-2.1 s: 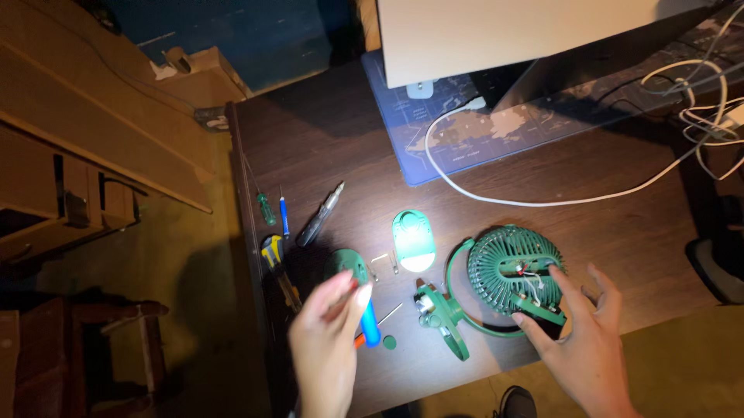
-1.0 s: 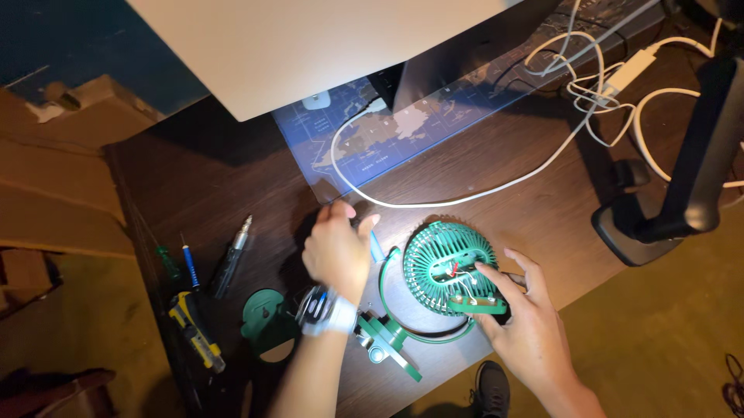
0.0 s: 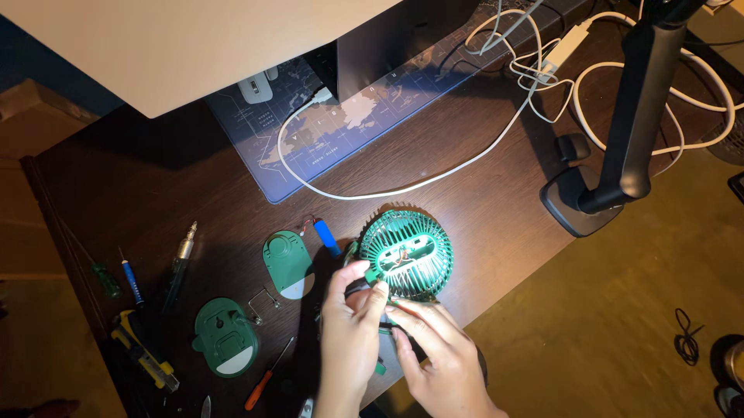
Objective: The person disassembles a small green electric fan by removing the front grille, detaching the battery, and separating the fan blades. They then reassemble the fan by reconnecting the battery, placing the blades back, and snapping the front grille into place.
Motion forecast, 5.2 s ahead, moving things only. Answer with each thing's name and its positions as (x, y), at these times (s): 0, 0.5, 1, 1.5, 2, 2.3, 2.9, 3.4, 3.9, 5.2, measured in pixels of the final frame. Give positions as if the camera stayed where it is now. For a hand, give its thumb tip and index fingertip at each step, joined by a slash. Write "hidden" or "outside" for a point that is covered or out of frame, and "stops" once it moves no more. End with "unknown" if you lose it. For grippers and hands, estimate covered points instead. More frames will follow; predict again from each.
small green oval control panel cover: (378, 282) (381, 287) (380, 294) (378, 301) (382, 295) (381, 298) (413, 307) (430, 308) stops
left hand: (383, 286)/(370, 267) (393, 290)/(376, 262) (385, 260)/(382, 262) (370, 277)/(363, 258) (380, 300)/(366, 277) (378, 301)/(362, 273) (422, 315)/(404, 305) (395, 307)/(396, 293) (413, 296)/(415, 288) (402, 289)/(403, 282)
right hand: (394, 334)/(392, 311) (422, 279)/(428, 261) (439, 264)/(438, 260) (437, 268)/(437, 247) (402, 299)/(404, 290) (402, 296)/(400, 287) (433, 314)/(419, 294) (442, 306)/(423, 286) (443, 307)/(435, 277) (437, 304)/(424, 275)

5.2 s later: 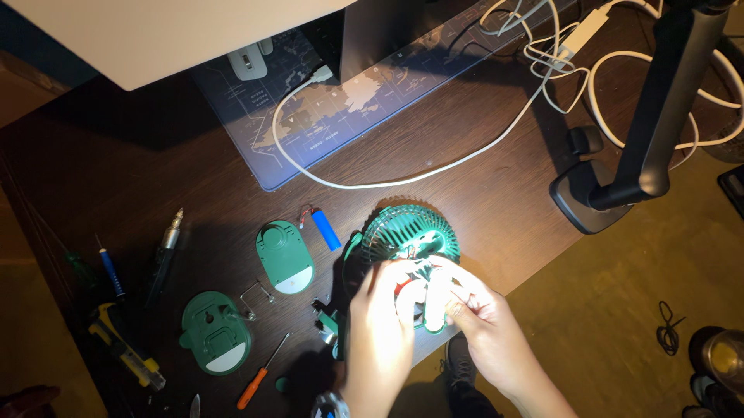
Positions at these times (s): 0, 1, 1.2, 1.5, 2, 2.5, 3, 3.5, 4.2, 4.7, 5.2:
orange-handled screwdriver: (260, 374) (270, 358) (363, 326) hidden hidden hidden (414, 307) hidden hidden hidden hidden
small green oval control panel cover: (438, 300) (455, 279) (445, 283) (447, 281) (445, 281) (445, 280) (457, 274) (448, 286) (447, 284) (444, 286) (441, 288)
small oval circuit board: (436, 298) (453, 279) (444, 282) (444, 280) (442, 280) (443, 279) (452, 275) (445, 286) (445, 284) (443, 286) (440, 288)
left hand: (410, 283)/(411, 274) (275, 368)/(267, 348) (344, 348)/(349, 314) (406, 311)/(419, 271) (408, 309)/(418, 277) (404, 323)/(417, 285) (417, 296)/(416, 281) (412, 287)/(402, 293) (401, 312)/(405, 293) (404, 308)/(405, 284) (401, 298)/(399, 287)
right hand: (442, 297)/(428, 266) (469, 276)/(446, 252) (461, 281)/(438, 252) (460, 279)/(438, 250) (457, 280)/(438, 252) (453, 283)/(436, 256) (460, 274)/(446, 240) (454, 287)/(440, 258) (452, 288)/(440, 261) (451, 288)/(438, 261) (448, 290)/(433, 261)

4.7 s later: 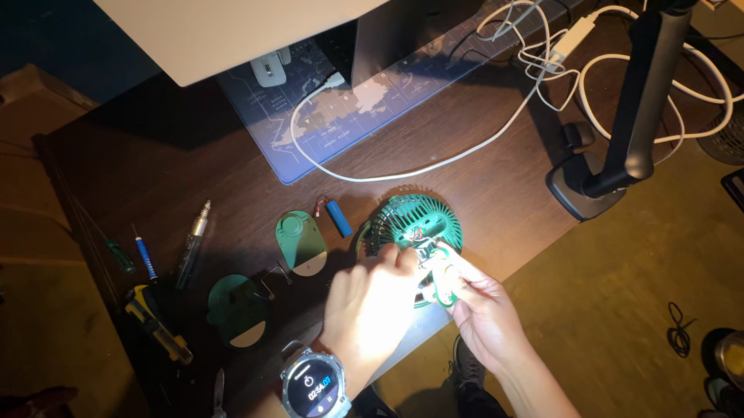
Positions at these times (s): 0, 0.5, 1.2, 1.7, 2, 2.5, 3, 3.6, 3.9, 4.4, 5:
orange-handled screwdriver: hidden hidden hidden hidden hidden hidden hidden outside (332, 402) (394, 306) hidden
small green oval control panel cover: (443, 274) (440, 276) (438, 276) (432, 279) (435, 279) (439, 275) (455, 267) (453, 264) (425, 278) (444, 267) (442, 267)
small oval circuit board: (442, 274) (439, 276) (435, 276) (430, 279) (432, 279) (438, 275) (454, 267) (452, 264) (424, 279) (443, 267) (441, 267)
left hand: (404, 287)/(405, 266) (401, 277)/(399, 268) (403, 269)/(400, 270) (423, 267)/(417, 261) (427, 277)/(418, 258) (401, 309)/(397, 298) (290, 346)/(289, 344) (275, 364)/(267, 352) (320, 370)/(307, 349) (388, 330)/(415, 281) (428, 326)/(423, 300)
right hand: (450, 276)/(437, 252) (446, 277)/(432, 251) (440, 278)/(429, 253) (436, 278)/(425, 255) (438, 281)/(428, 255) (450, 272)/(434, 248) (466, 259)/(450, 238) (466, 252)/(451, 237) (441, 279)/(435, 263) (462, 264)/(440, 253) (435, 284)/(424, 264)

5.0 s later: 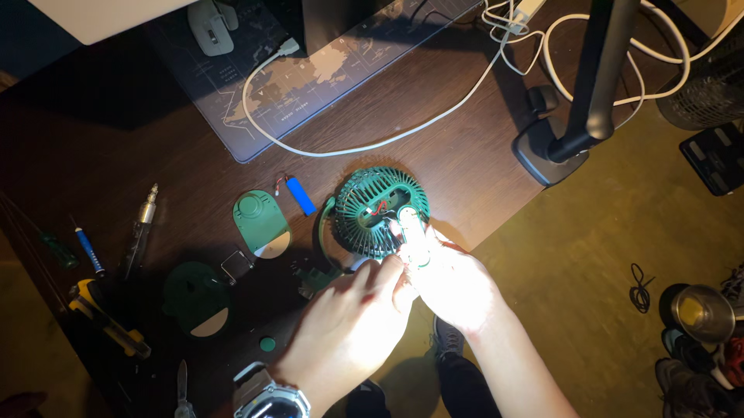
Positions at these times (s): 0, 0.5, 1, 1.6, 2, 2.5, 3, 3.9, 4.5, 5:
orange-handled screwdriver: hidden hidden hidden hidden hidden (398, 276) (397, 288) (385, 270) (377, 256) (390, 275)
left hand: (399, 296)/(395, 270) (395, 312)/(398, 279) (390, 310)/(392, 278) (405, 283)/(410, 275) (413, 254)/(414, 258) (414, 275)/(394, 271) (399, 288)/(385, 272) (390, 280)/(395, 248) (377, 273)/(379, 234) (409, 267)/(392, 245)
right hand: (408, 254)/(397, 235) (416, 243)/(399, 226) (423, 236)/(401, 228) (430, 225)/(407, 218) (435, 221)/(411, 215) (439, 228)/(415, 224) (434, 233)/(410, 225) (435, 231)/(414, 222) (431, 234)/(414, 223) (428, 241)/(402, 229)

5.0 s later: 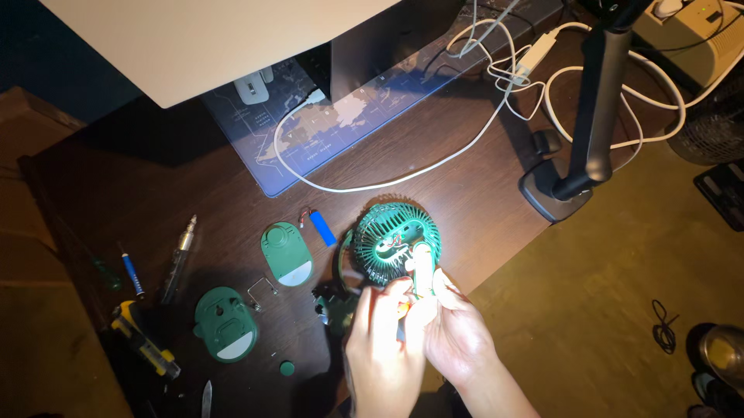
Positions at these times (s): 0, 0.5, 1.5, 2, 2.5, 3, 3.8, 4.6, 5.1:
orange-handled screwdriver: (403, 308) (369, 304) (316, 285) (393, 277) (390, 262) (253, 326) (261, 355) (404, 271) (399, 255)
small green oval control panel cover: (424, 271) (428, 271) (428, 261) (423, 259) (422, 254) (433, 255) (432, 265) (426, 265) (425, 265)
small oval circuit board: (423, 271) (425, 271) (422, 261) (417, 259) (417, 253) (439, 252) (442, 261) (421, 267) (418, 267)
left hand: (421, 301)/(406, 278) (394, 295)/(376, 281) (325, 271)/(317, 258) (404, 284)/(414, 268) (410, 268)/(394, 266) (275, 311)/(276, 311) (271, 344)/(266, 340) (417, 264)/(408, 261) (407, 271)/(410, 259)
right hand: (440, 275)/(415, 263) (446, 269)/(424, 256) (421, 282)/(414, 256) (415, 287)/(404, 258) (423, 276)/(404, 254) (448, 250)/(426, 244) (443, 266)/(426, 251) (433, 274)/(420, 251) (428, 272)/(422, 242)

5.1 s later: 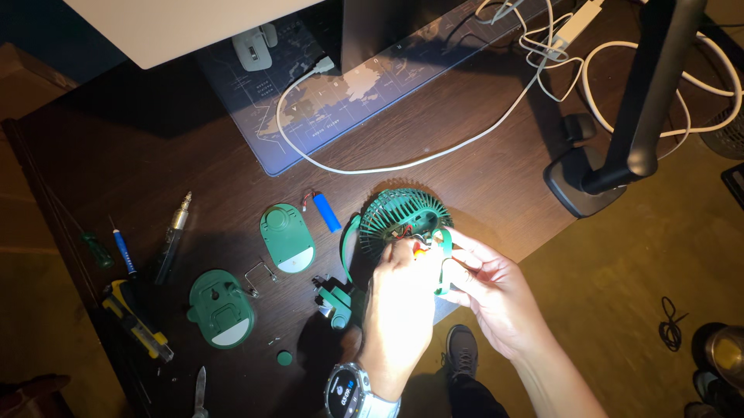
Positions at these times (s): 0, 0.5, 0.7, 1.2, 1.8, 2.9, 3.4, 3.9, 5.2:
orange-handled screwdriver: (418, 251) (410, 251) (394, 270) (390, 289) (362, 300) (358, 333) (269, 347) hidden (269, 379)
small green oval control panel cover: (444, 260) (461, 259) (463, 259) (455, 286) (437, 293) (426, 278) (330, 313) (338, 302) (303, 312)
small oval circuit board: (435, 260) (435, 258) (422, 261) (405, 272) (389, 277) (375, 265) (382, 243) stops
left hand: (426, 270)/(430, 256) (423, 264)/(421, 263) (413, 269)/(421, 256) (411, 287)/(411, 277) (389, 290)/(386, 270) (384, 314)/(373, 293) (286, 344)/(280, 316) (294, 307)/(304, 283) (277, 385)/(259, 368)
right hand: (447, 269)/(441, 234) (471, 261)/(467, 217) (483, 263)/(469, 220) (432, 298)/(436, 266) (422, 306)/(422, 277) (445, 271)/(423, 241) (343, 336)/(348, 315) (339, 328)/(351, 312) (484, 284)/(492, 264)

